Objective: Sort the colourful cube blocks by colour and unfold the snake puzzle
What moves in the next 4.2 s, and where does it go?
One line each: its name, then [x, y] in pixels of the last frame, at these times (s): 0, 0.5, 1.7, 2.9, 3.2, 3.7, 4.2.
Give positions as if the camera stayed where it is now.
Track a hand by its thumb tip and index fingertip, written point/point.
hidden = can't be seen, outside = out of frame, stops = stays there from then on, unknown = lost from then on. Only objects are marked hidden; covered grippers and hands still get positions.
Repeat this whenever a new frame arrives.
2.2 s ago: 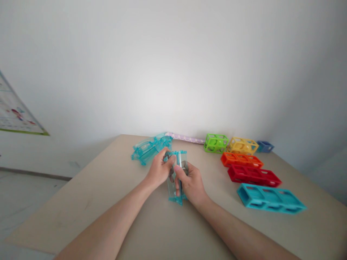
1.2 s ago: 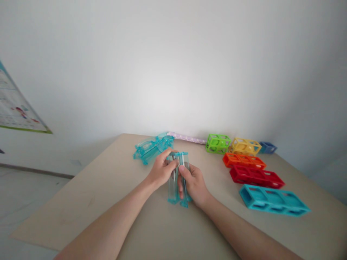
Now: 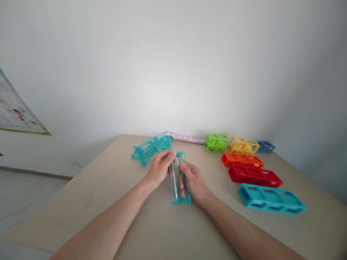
clear teal straight half-tube: [175, 181] [176, 181] [181, 183] [177, 156] [189, 164] [192, 170] [198, 165]
clear teal straight half-tube: [184, 178] [186, 179] [188, 181] [179, 152] [190, 157] [196, 167] [202, 162]
left hand: [176, 152]/[173, 163] [177, 153]/[174, 163] [179, 154]/[176, 164] [161, 144]/[160, 144] [183, 166]/[181, 152] [185, 179]/[189, 177] [178, 179]/[189, 167]
right hand: [180, 161]/[178, 172] [181, 161]/[179, 172] [182, 159]/[177, 174] [185, 159]/[185, 157] [202, 163]/[200, 150] [191, 165]/[185, 160] [191, 165]/[188, 167]

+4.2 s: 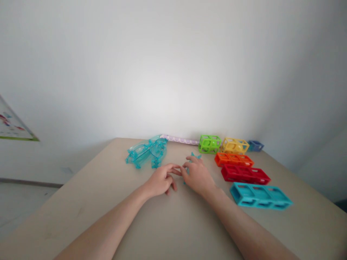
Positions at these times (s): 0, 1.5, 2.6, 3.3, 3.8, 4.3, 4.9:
clear teal straight half-tube: [191, 166] [208, 165] stops
clear teal straight half-tube: [195, 163] [213, 164] stops
clear teal elbow half-tube: hidden hidden hidden hidden [134, 151] [122, 140] [167, 163]
clear teal S-shaped half-tube: [157, 156] [160, 155] [169, 160] [159, 153] [158, 158] [158, 158] [145, 159]
left hand: [172, 182]/[183, 168] [161, 161]/[161, 152] [170, 169]/[169, 157] [158, 156]/[156, 157] [137, 149]/[136, 149] [125, 143]/[124, 143] [168, 159]/[166, 165]
right hand: [184, 167]/[182, 168] [177, 172]/[170, 166] [185, 160]/[188, 154] [186, 174]/[182, 158] [179, 167]/[180, 163] [177, 165]/[177, 163] [182, 160]/[184, 159]

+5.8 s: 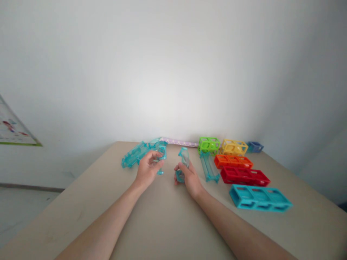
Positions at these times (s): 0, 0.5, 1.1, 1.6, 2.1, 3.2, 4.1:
clear teal elbow half-tube: [184, 162] [179, 174] [174, 168] [174, 176] [181, 177] [176, 181] [176, 182]
clear teal elbow half-tube: [160, 159] [164, 162] [169, 169] [169, 177] [167, 177] [170, 181] [169, 183]
left hand: [163, 161]/[161, 158] [162, 165]/[165, 170] [171, 169]/[167, 166] [172, 169]/[170, 164] [170, 165]/[166, 156] [173, 169]/[172, 159] [173, 173]/[173, 161]
right hand: [179, 162]/[178, 158] [178, 165]/[172, 161] [176, 169]/[173, 163] [173, 167]/[171, 165] [175, 164]/[172, 167] [171, 170]/[172, 170] [172, 173]/[171, 170]

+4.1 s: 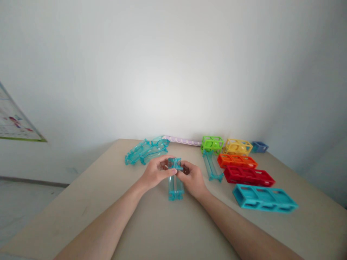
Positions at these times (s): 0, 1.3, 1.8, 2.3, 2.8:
clear teal elbow half-tube: [179, 181] [180, 174] [171, 160] [168, 156] [173, 169]
clear teal elbow half-tube: [172, 181] [174, 175] [167, 164] [165, 159] [168, 170]
left hand: [177, 171]/[176, 159] [176, 170]/[174, 155] [164, 151]/[160, 146] [160, 149]/[160, 148] [169, 159]/[171, 157]
right hand: [176, 171]/[174, 168] [177, 170]/[175, 159] [183, 161]/[175, 160] [175, 171]/[174, 164] [169, 182]/[164, 173]

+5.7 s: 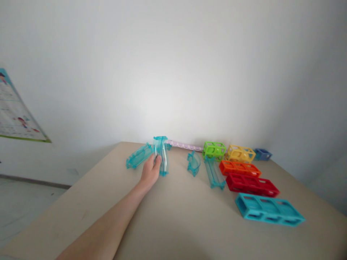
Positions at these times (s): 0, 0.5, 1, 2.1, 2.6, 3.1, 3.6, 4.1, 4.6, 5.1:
clear teal S-shaped half-tube: [158, 152] [168, 171] [161, 178] [161, 182] [164, 184] [165, 187] [164, 187] [165, 187] [175, 189] [214, 204]
clear teal S-shaped half-tube: [164, 155] [175, 174] [182, 186] [183, 186] [179, 190] [178, 190] [173, 191] [171, 189] [179, 185] [215, 194]
left hand: [162, 157]/[162, 159] [173, 173]/[172, 174] [170, 162]/[174, 169] [166, 157]/[171, 160] [168, 158]/[174, 170] [172, 160]/[171, 172] [171, 160]/[170, 172] [166, 158]/[165, 166] [174, 176]/[176, 176] [170, 175]/[174, 169]

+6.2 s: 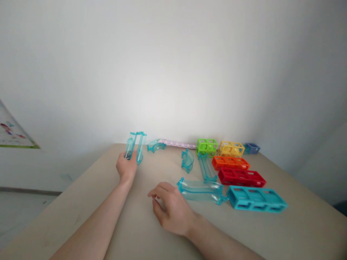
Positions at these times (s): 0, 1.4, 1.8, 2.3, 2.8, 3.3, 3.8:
clear teal straight half-tube: [131, 147] [132, 142] [131, 150] [156, 177] [156, 181] [150, 181] [150, 187]
clear teal straight half-tube: [139, 146] [138, 142] [136, 148] [164, 177] [164, 182] [163, 185] [159, 187]
clear teal elbow half-tube: [140, 158] [140, 158] [152, 161] [148, 156] [137, 155] stops
left hand: [135, 151]/[131, 153] [130, 148]/[131, 149] [133, 151]/[135, 153] [160, 168]/[160, 174] [151, 153]/[155, 154] [160, 161]/[165, 157] [162, 160]/[167, 162]
right hand: [156, 203]/[147, 199] [159, 192]/[155, 180] [158, 192]/[155, 181] [160, 180]/[161, 174] [159, 182]/[161, 178] [158, 188]/[162, 179] [154, 189]/[159, 184]

